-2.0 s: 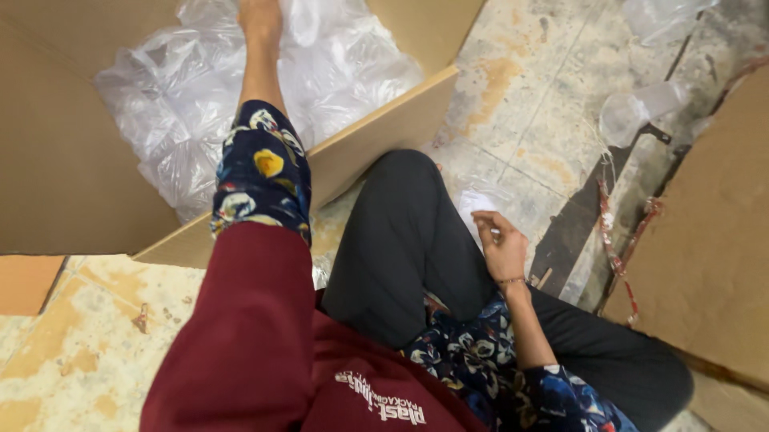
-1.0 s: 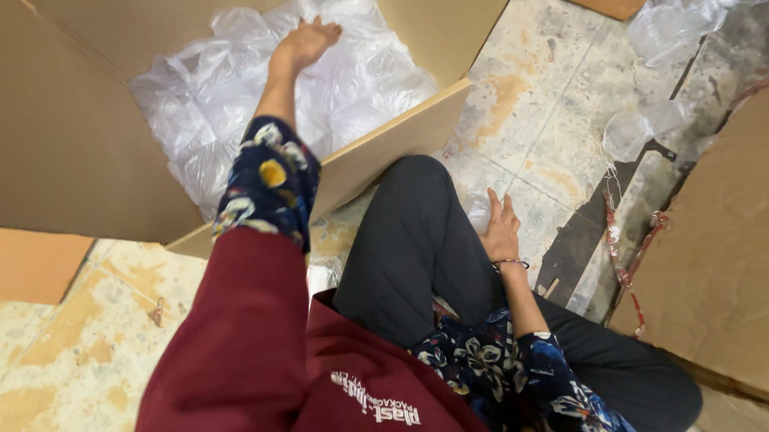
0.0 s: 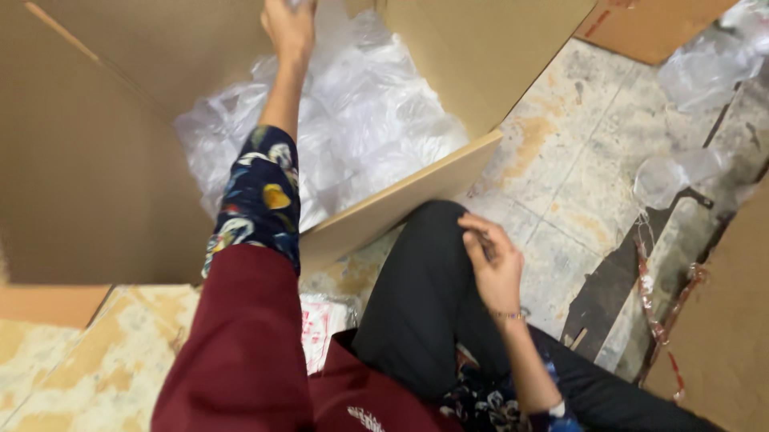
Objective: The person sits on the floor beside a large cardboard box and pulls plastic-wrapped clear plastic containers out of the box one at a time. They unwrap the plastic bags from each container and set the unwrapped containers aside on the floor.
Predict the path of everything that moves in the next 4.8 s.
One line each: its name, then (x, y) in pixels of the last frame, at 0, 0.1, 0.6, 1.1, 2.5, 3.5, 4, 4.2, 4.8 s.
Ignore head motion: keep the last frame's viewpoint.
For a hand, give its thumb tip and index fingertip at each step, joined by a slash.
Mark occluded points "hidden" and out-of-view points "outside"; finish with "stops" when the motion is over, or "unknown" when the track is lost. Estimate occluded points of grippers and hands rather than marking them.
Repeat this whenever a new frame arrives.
plastic-wrapped clear container: (322, 22) (328, 39) hidden hidden hidden hidden hidden hidden hidden
plastic-wrapped clear container: (675, 176) (675, 176) (675, 176) (654, 150) (538, 294) (539, 301) (534, 302) stops
left hand: outside (306, 10)/outside (351, 73)/(306, 44) (366, 102)/(336, 72) (529, 264)/(533, 251) (541, 271)/(539, 263) (536, 264)/(532, 264) (535, 262)/(526, 268) (538, 264)/(538, 264)
right hand: (471, 234)/(468, 221) (479, 243)/(474, 232) (542, 235)/(540, 220) (613, 164)/(647, 141) (540, 282)/(557, 259) (554, 287)/(554, 265) (554, 284)/(548, 263) (554, 287)/(550, 260) (547, 289)/(550, 264)

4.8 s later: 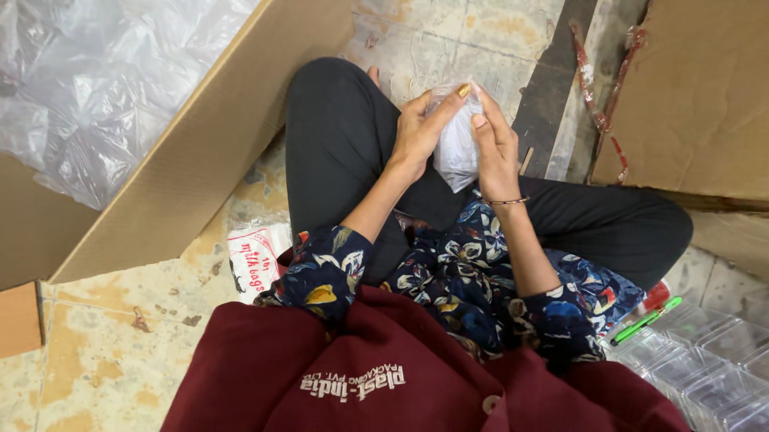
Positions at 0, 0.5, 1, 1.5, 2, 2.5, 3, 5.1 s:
plastic-wrapped clear container: (455, 137) (462, 136) (462, 139) (462, 142) (462, 151) (461, 152) (456, 207) (118, 27)
left hand: (460, 94)/(464, 95) (468, 111)/(462, 96) (468, 131)/(447, 93) (458, 127)/(458, 107) (465, 132)/(469, 117) (464, 129)/(469, 122) (462, 192)/(453, 163) (78, 0)/(82, 24)
right hand: (477, 118)/(474, 89) (492, 118)/(485, 93) (489, 122)/(482, 95) (485, 128)/(479, 103) (486, 133)/(479, 110) (485, 136)/(479, 113) (479, 200)/(472, 161) (440, 181)/(412, 186)

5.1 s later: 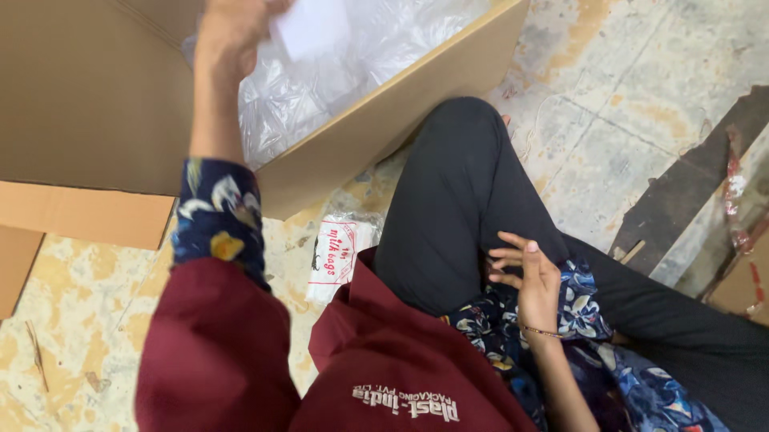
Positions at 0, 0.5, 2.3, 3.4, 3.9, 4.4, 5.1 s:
plastic-wrapped clear container: hidden hidden hidden (696, 113) (735, 45) outside hidden
plastic-wrapped clear container: hidden hidden hidden hidden (595, 174) (556, 170) (494, 26)
left hand: (293, 3)/(287, 21) (335, 89)/(328, 72) (648, 184)/(654, 183) (683, 123)/(651, 84) (714, 45)/outside outside (531, 9)/outside
right hand: (534, 239)/(501, 234) (544, 225)/(520, 220) unknown

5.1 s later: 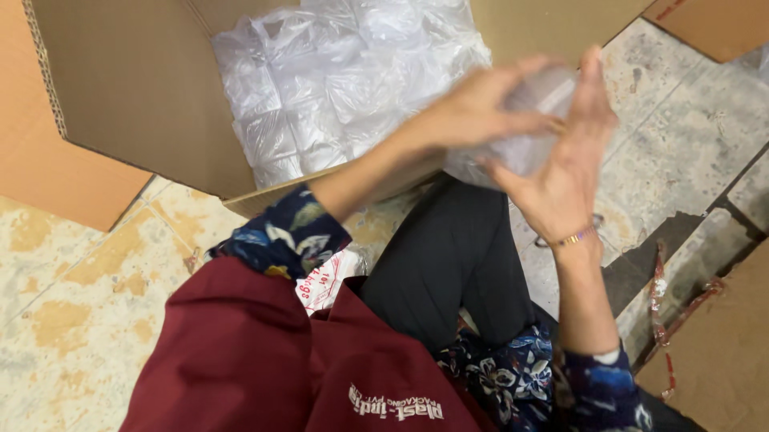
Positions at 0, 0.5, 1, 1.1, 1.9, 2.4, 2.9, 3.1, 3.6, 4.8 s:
printed packet of milk bags: (327, 281) (327, 281) (327, 281) (327, 281) (503, 225) (586, 282) (570, 279) (551, 284) (543, 288) (569, 323)
right hand: (491, 158)/(589, 69) (479, 227)/(482, 203) (472, 233)/(460, 224) (470, 241)/(458, 234) (548, 283)/(545, 266) (595, 303)/(599, 298) (576, 311)/(596, 291) (548, 292)/(569, 283) (560, 302)/(568, 286) (558, 348)/(564, 329)

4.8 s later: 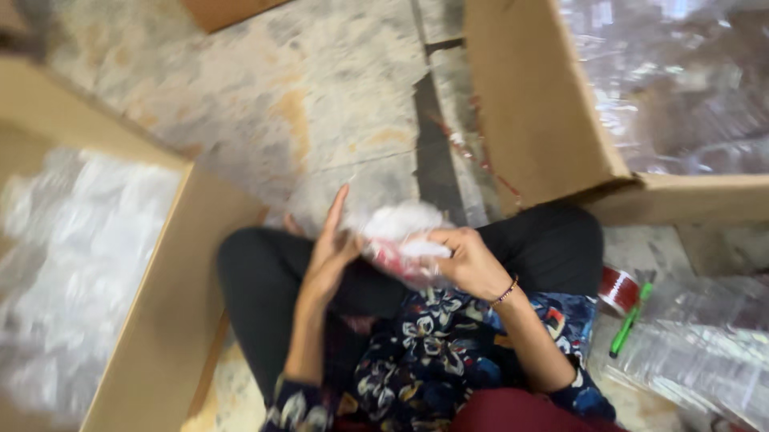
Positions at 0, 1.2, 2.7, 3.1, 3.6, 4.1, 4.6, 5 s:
printed packet of milk bags: (402, 244) (358, 192) stops
bunch of thin white plastic bags: hidden (505, 252) (451, 266) (442, 299) (416, 285) (387, 264) (379, 258) (367, 262)
left hand: (364, 240)/(347, 187) (459, 263)/(459, 216) (432, 226)/(437, 235) (419, 227)/(423, 231) (409, 211)/(415, 233) (421, 218)/(399, 228) (362, 214)/(342, 230) (430, 253)/(431, 243)
right hand: (422, 264)/(411, 247) (496, 234)/(506, 216) (436, 220)/(445, 238) (394, 256)/(411, 270) (422, 222)/(430, 240) (433, 238)/(428, 232) (457, 229)/(465, 215) (461, 233)/(454, 235)

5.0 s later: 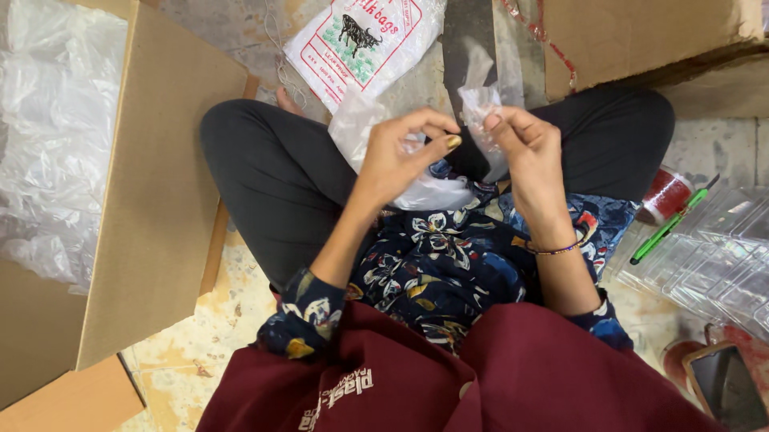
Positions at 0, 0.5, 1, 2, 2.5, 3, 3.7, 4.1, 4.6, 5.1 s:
single clear plastic bag: (483, 108) (485, 103) (490, 107) (471, 129) (489, 102) (459, 101) (458, 132) (455, 130) (468, 142) (492, 98)
left hand: (450, 141)/(453, 129) (474, 148)/(457, 144) (470, 155)/(463, 144) (456, 150)/(459, 141) (451, 140)/(452, 139) (450, 135)/(449, 136) (470, 160)/(462, 151) (433, 147)/(423, 149) (416, 156)/(439, 130) (449, 168)/(478, 133)
right hand: (490, 118)/(481, 121) (469, 149)/(477, 150) (462, 158)/(481, 161) (473, 154)/(462, 158) outside/(613, 421) (481, 152)/(507, 128) (463, 160)/(497, 113) (485, 156)/(518, 114) (544, 205)/(582, 157) outside

